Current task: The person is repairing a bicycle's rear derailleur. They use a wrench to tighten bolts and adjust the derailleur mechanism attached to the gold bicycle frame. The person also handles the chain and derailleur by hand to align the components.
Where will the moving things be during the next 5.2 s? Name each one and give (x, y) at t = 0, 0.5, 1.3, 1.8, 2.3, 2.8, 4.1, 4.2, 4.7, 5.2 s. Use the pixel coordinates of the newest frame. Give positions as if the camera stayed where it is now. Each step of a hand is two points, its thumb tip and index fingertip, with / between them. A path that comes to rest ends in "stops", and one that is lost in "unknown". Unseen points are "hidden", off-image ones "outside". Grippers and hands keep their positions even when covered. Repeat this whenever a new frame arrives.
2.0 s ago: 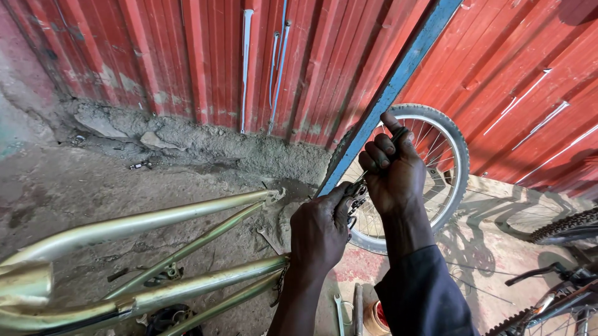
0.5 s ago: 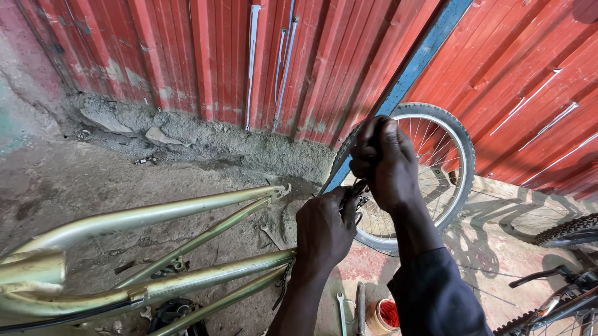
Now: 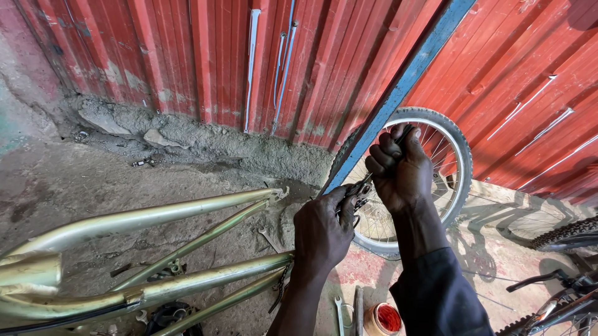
black-handled screwdriver: (386, 158) (382, 166) (377, 159) (384, 166) (385, 164) (383, 168) (380, 165) (381, 167) (381, 168) (383, 172)
right hand: (421, 127)/(399, 134) (418, 141)/(404, 142) (401, 130)/(372, 142) (404, 142)/(392, 147) (407, 134)/(388, 142) (403, 140)/(388, 147) (387, 139)/(368, 156) (402, 134)/(381, 149) (398, 134)/(379, 152) (400, 147)/(389, 154)

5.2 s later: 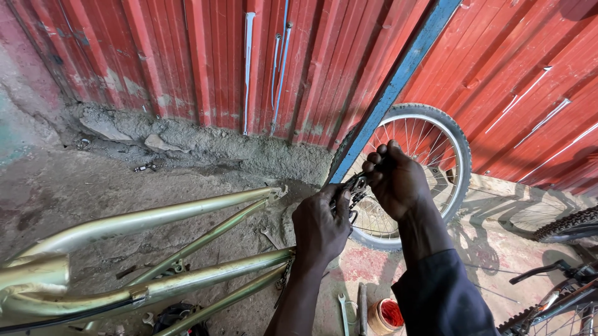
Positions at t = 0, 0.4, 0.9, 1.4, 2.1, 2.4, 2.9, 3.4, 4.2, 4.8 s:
black-handled screwdriver: (377, 167) (369, 163) (379, 160) (387, 159) (368, 161) (376, 166) (380, 166) (378, 165) (378, 165) (372, 166)
right hand: (394, 142)/(383, 149) (375, 135)/(360, 153) (396, 129)/(379, 143) (412, 133)/(399, 140) (375, 131)/(360, 152) (390, 143)/(383, 148) (399, 143)/(389, 148) (393, 128)/(376, 149) (396, 128)/(379, 147) (377, 136)/(364, 157)

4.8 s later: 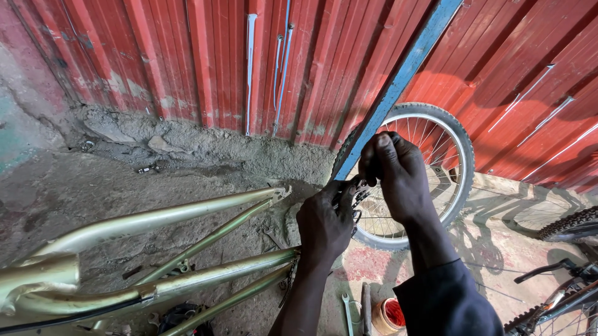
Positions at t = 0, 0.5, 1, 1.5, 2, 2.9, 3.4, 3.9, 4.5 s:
black-handled screwdriver: (375, 165) (399, 162) (399, 158) (383, 163) (378, 166) (375, 161) (387, 163) (387, 163) (383, 161)
right hand: (380, 135)/(366, 157) (432, 128)/(413, 142) (433, 134)/(421, 141) (412, 131)/(399, 146) (399, 141)/(392, 147) (395, 123)/(371, 152) (409, 143)/(402, 147) (409, 140)/(400, 145) (405, 131)/(396, 141)

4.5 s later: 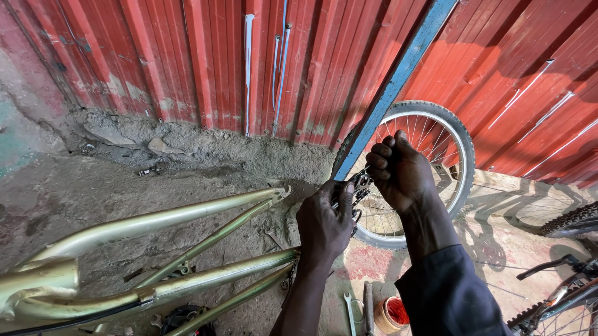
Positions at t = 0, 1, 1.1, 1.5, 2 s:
left hand: (342, 191)/(342, 200) (347, 196)/(347, 195) (346, 196)/(348, 195) (343, 190)/(343, 194) (350, 193)/(327, 191)
right hand: (404, 132)/(395, 141) (423, 124)/(407, 139) (416, 126)/(401, 143) (403, 127)/(388, 142) (395, 131)/(385, 147)

